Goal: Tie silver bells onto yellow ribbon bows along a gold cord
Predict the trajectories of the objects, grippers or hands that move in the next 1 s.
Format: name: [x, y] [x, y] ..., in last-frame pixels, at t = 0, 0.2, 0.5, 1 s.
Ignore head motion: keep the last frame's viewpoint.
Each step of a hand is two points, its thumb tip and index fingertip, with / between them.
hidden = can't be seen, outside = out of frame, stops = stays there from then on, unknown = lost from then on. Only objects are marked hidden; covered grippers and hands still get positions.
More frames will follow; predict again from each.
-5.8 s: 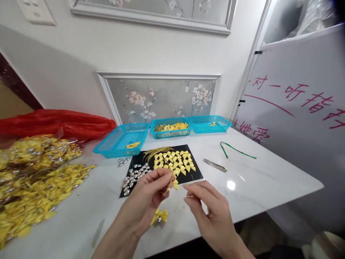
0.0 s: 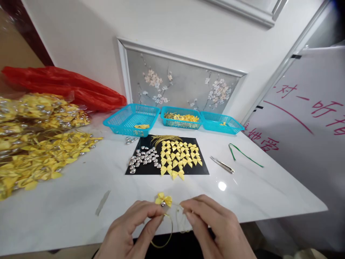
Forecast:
gold cord loop: hidden [154, 228] [149, 222] [160, 216]
needle with yellow thread: [182, 218] [185, 220] [184, 232] hidden
right hand: [189, 213]/[175, 208] [189, 199]/[177, 200] [177, 197]/[170, 200] [177, 197]/[168, 202]

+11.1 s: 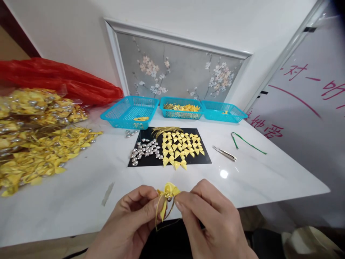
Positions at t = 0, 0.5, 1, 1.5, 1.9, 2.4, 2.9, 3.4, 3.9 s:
yellow ribbon bow with silver bell: [169, 193] [169, 197] [169, 199] [170, 201] [170, 202] [172, 204] [171, 205] [170, 204] [162, 205]
gold cord loop: [166, 210] [166, 213] [166, 216] [167, 219] [167, 220] [168, 221] [166, 223] [167, 224] [164, 226]
needle with yellow thread: [161, 222] [160, 228] [159, 231] [158, 233] [158, 231] [157, 233] [157, 234] [157, 236] [154, 240]
left hand: [165, 199]/[154, 196] [169, 203]/[157, 203] [167, 206]/[156, 203] [168, 208]/[156, 205] [169, 208]/[157, 205] [167, 208]/[158, 203] [167, 210]/[158, 205] [169, 206]/[162, 212] [165, 202]/[162, 214]
right hand: [186, 200]/[177, 213] [188, 200]/[171, 203] [185, 201]/[173, 207] [186, 205]/[170, 208] [187, 205]/[172, 208] [190, 204]/[172, 209] [187, 205]/[174, 213] [185, 205]/[179, 203] [174, 203]/[162, 214]

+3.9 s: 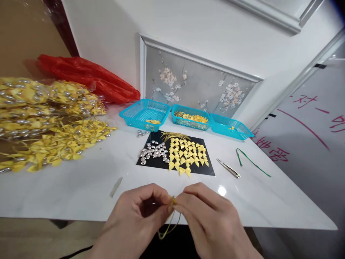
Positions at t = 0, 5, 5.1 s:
yellow ribbon bow with silver bell: [173, 201] [166, 192] [170, 195]
gold cord loop: [174, 221] [155, 218] [158, 222]
needle with yellow thread: [164, 230] [177, 253] [187, 238]
left hand: [177, 199]/[171, 210] [161, 196]/[159, 199] [163, 198]/[162, 204]
right hand: [184, 202]/[173, 210] [200, 225]/[197, 247] [197, 195]/[190, 196]

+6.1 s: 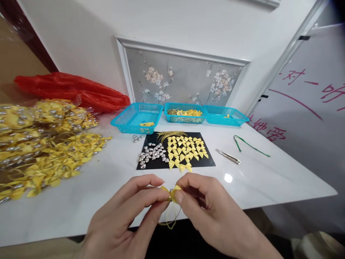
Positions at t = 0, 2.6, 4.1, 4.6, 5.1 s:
yellow ribbon bow with silver bell: [172, 193] hidden [172, 194] [173, 188] [171, 186]
gold cord loop: [170, 214] hidden [166, 214] [166, 214] [161, 208]
needle with yellow thread: [170, 222] [170, 220] [178, 222] [181, 224] [179, 220]
right hand: [175, 192]/[177, 207] [180, 205]/[176, 205] [168, 181]/[174, 199] [169, 194]/[172, 197] [170, 198]/[171, 197]

